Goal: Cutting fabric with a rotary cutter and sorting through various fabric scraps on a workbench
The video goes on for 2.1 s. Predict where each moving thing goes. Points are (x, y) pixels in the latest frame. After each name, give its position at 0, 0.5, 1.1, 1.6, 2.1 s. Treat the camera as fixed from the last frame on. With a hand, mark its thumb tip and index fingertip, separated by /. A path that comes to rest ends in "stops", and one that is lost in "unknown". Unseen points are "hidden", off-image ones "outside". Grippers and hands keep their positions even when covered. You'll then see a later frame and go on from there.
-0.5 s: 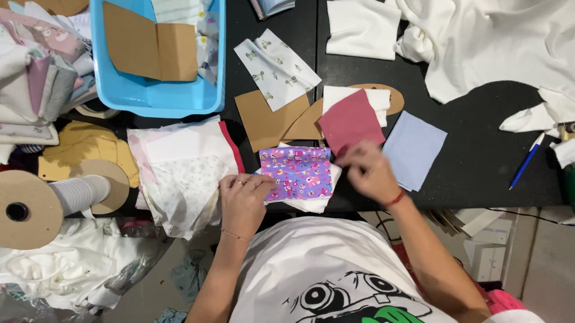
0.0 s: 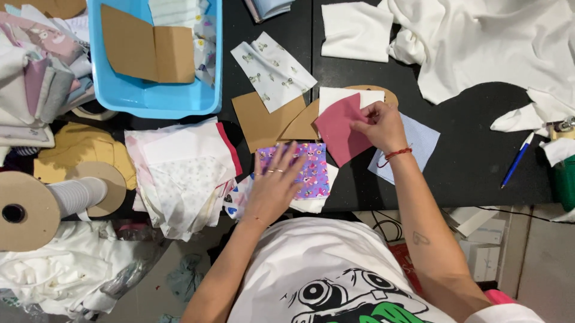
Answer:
dark pink fabric square: (344, 128) (295, 178) (307, 210) (293, 191) (289, 185)
left hand: (302, 182)/(307, 156) (256, 160)/(276, 162) (295, 216)/(302, 202) (277, 196)/(271, 178) (247, 209)/(252, 199)
right hand: (352, 127)/(362, 117) (305, 203)/(303, 200) (329, 202)/(328, 193) (321, 168)/(313, 161) (300, 183)/(303, 172)

